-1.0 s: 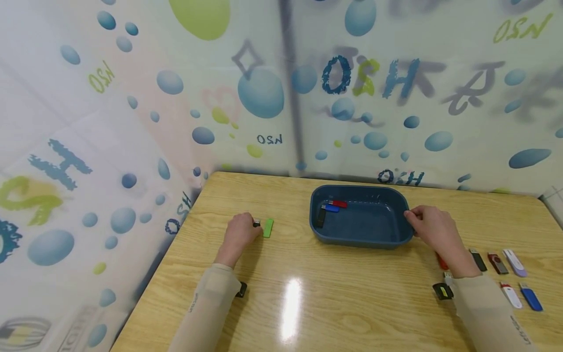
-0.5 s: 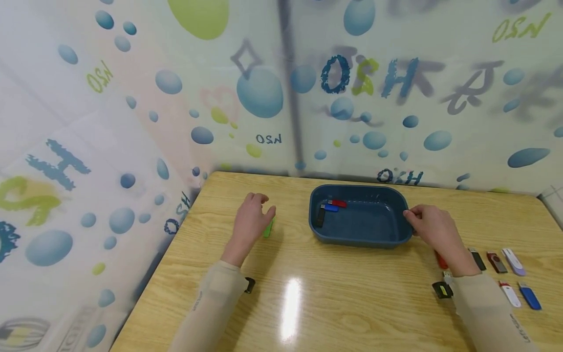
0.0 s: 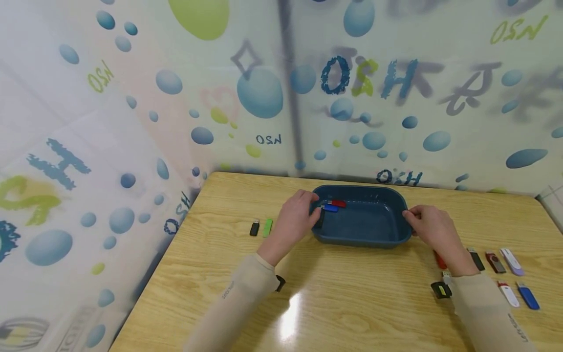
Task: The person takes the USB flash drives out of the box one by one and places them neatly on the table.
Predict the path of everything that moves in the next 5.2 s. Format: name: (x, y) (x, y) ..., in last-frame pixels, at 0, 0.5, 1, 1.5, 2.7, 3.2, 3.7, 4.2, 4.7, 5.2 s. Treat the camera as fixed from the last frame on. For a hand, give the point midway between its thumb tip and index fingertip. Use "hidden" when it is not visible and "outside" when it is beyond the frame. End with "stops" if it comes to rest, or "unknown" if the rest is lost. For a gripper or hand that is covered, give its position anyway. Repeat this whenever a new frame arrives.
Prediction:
long black USB flash drive: (321, 219) hidden hidden hidden hidden hidden (324, 198) (291, 195) (264, 201) (244, 212)
left hand: (314, 205) (330, 215) (326, 216) (327, 216) (328, 215) (336, 208) (322, 199) (288, 195) (260, 202) (240, 213)

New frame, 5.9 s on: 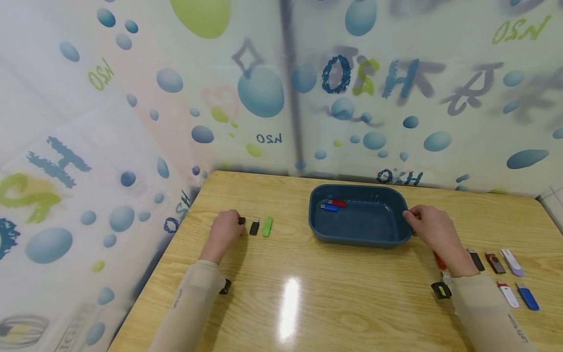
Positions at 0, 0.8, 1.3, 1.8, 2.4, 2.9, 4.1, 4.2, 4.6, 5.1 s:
left hand: (236, 225) (236, 226) (237, 214) (265, 195) (319, 200) (331, 209) (333, 208) (331, 207) (328, 206) (330, 212)

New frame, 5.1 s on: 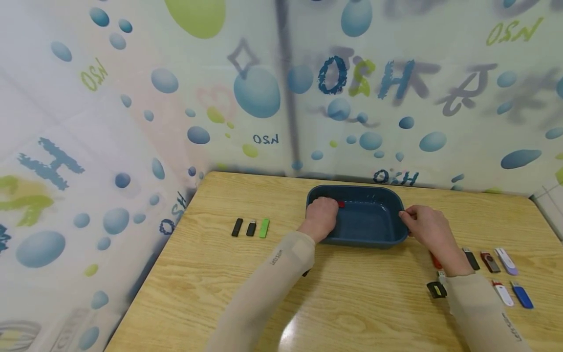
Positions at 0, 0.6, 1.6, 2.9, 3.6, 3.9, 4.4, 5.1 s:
blue USB flash drive: hidden (336, 206) (297, 202) (233, 214) (226, 224) stops
left hand: (327, 213) (326, 209) (294, 203) (229, 216) (218, 227) (218, 230) (217, 228) (257, 196)

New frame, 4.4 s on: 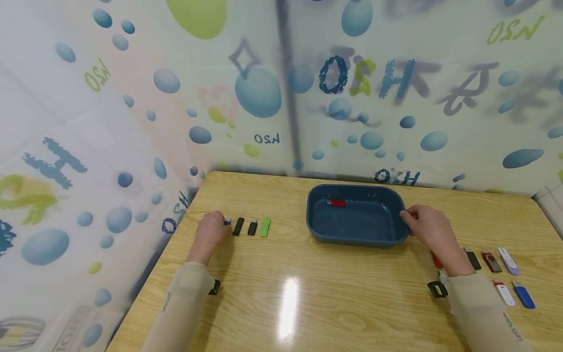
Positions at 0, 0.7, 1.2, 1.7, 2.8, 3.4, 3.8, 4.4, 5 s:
red USB flash drive: (337, 203) (337, 203) (337, 203) (337, 203) hidden hidden hidden (330, 195) (293, 189)
left hand: (219, 227) (258, 196) (311, 196) (331, 202) (332, 208) (328, 201) (328, 206) (323, 198) (290, 191)

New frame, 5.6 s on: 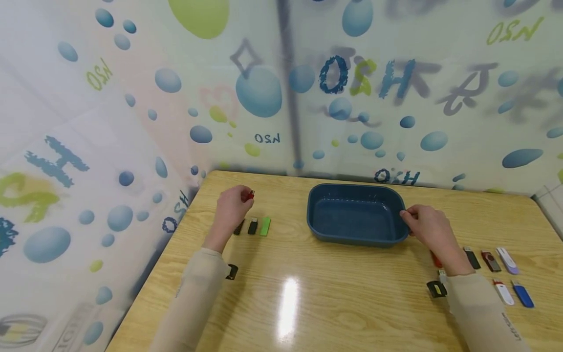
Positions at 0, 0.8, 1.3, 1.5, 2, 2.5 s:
red USB flash drive: (251, 195) (217, 216) (218, 219) (218, 219) (217, 224) (217, 224)
left hand: (247, 196) (214, 218) (214, 222) (214, 219) (294, 201) (364, 229)

